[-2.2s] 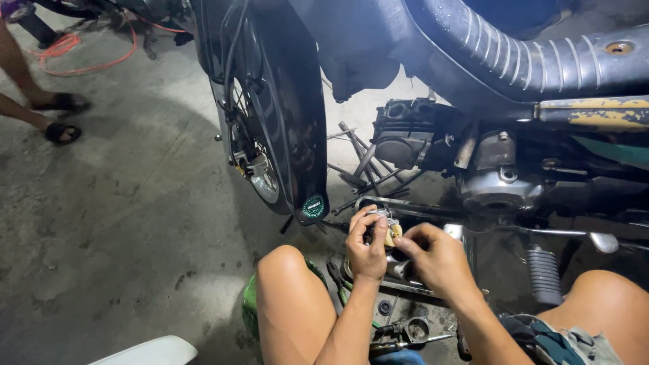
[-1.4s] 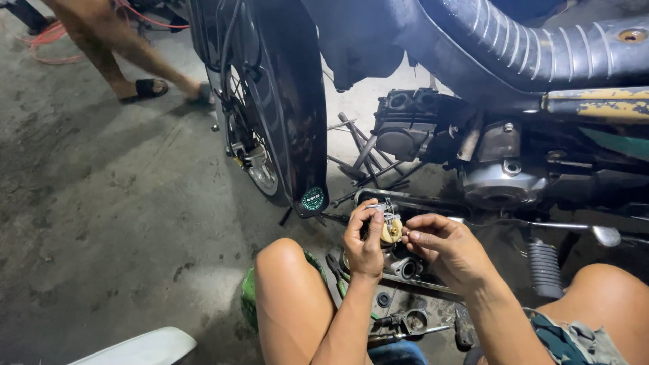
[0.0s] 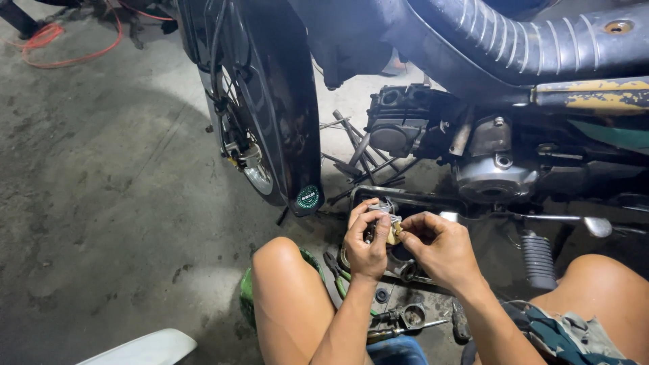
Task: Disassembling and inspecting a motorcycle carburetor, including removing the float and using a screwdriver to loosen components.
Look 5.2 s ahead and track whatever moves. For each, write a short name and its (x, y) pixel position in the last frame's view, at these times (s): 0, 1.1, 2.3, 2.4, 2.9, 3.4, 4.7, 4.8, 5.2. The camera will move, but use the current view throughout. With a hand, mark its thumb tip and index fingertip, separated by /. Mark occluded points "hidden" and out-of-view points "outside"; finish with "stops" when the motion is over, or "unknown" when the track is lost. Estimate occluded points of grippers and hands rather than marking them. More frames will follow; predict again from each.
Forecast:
right hand: (402, 235)/(400, 226) (398, 230)/(397, 227) (396, 230)/(396, 227) (397, 230)/(396, 228) (398, 228)/(399, 230) (396, 227)/(408, 244) (396, 225)/(402, 239) (393, 222)/(402, 236) (390, 224)/(397, 229)

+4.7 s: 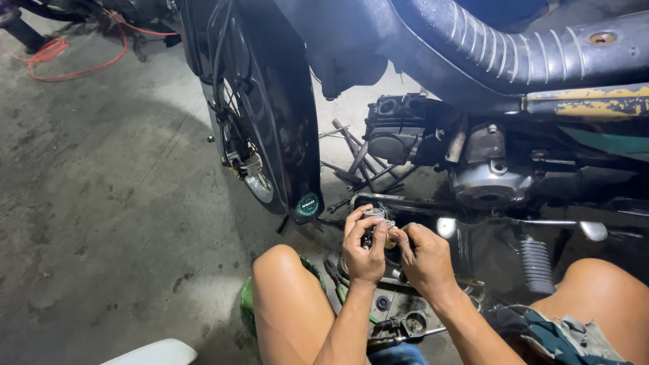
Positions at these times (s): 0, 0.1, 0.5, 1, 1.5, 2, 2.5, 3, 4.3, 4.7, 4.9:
right hand: (395, 231)/(402, 245) (392, 228)/(401, 242) (389, 230)/(396, 235) (393, 236)/(389, 231) (395, 239)/(391, 233) (397, 236)/(394, 236) (396, 236)/(393, 238) (393, 234)/(393, 240) (390, 229)/(400, 239) (399, 236)/(398, 229) (394, 236)/(395, 235)

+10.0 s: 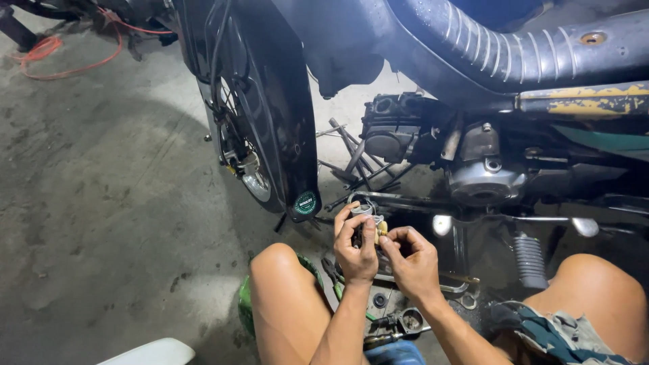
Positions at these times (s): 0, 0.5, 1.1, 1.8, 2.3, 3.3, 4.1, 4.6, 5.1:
carburetor body with cream float: (377, 229) (377, 229) (377, 229) (377, 229) (378, 230) (379, 230) (380, 230) (378, 230) (362, 239)
left hand: (369, 221)/(371, 219) (369, 221)/(371, 219) (369, 221)/(371, 220) (369, 222)/(371, 220) (370, 222)/(372, 219) (370, 221)/(371, 219) (371, 221)/(373, 219) (372, 219)/(371, 219) (341, 217)/(342, 214)

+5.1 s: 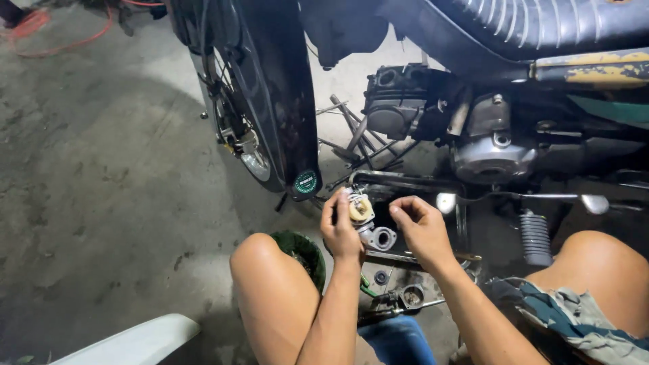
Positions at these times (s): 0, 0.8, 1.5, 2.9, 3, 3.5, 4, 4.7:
carburetor body with cream float: (364, 217) (333, 219) (328, 219) (328, 224) (306, 229) (250, 257) (275, 239) (312, 221)
metal carburetor float bowl: (411, 297) (404, 294) (386, 227) (393, 210) (386, 213) (352, 235) (357, 298) (360, 309)
left hand: (343, 195)/(344, 192) (336, 225)/(326, 213) (323, 214)/(315, 197) (307, 204)/(314, 200) (282, 210)/(290, 205) (216, 253)/(228, 240) (285, 250)/(263, 232) (324, 234)/(311, 215)
right hand: (394, 208)/(390, 208) (415, 284)/(408, 282) (400, 229)/(397, 226) (411, 218)/(418, 193) (402, 222)/(408, 190) (376, 243)/(375, 206) (374, 302)/(360, 283) (414, 303)/(413, 307)

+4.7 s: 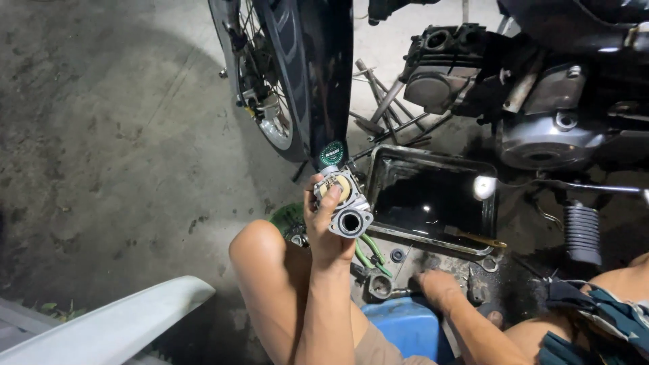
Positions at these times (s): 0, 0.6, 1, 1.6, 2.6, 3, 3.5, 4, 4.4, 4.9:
carburetor body with cream float: (341, 200) (344, 195) (341, 192) (425, 209) (436, 218) stops
black and yellow screwdriver: (415, 292) (414, 289) (463, 203) outside (617, 178) (609, 181) (599, 200) (606, 201) (614, 209) (624, 206)
left hand: (353, 215)/(339, 193) (337, 189)/(327, 175) (354, 224)/(340, 183) (425, 198)/(411, 181) (439, 215)/(430, 188) (439, 215)/(429, 188) (440, 218)/(431, 192) (433, 213)/(425, 190) (439, 218)/(429, 191) (439, 215)/(430, 190)
right hand: (427, 284)/(425, 288) (415, 292)/(422, 275) (463, 222)/(450, 231) outside (581, 199)/(572, 156) (579, 202)/(571, 152) (551, 218)/(545, 183) (533, 222)/(588, 158) (529, 226)/(569, 184) (527, 227)/(574, 192)

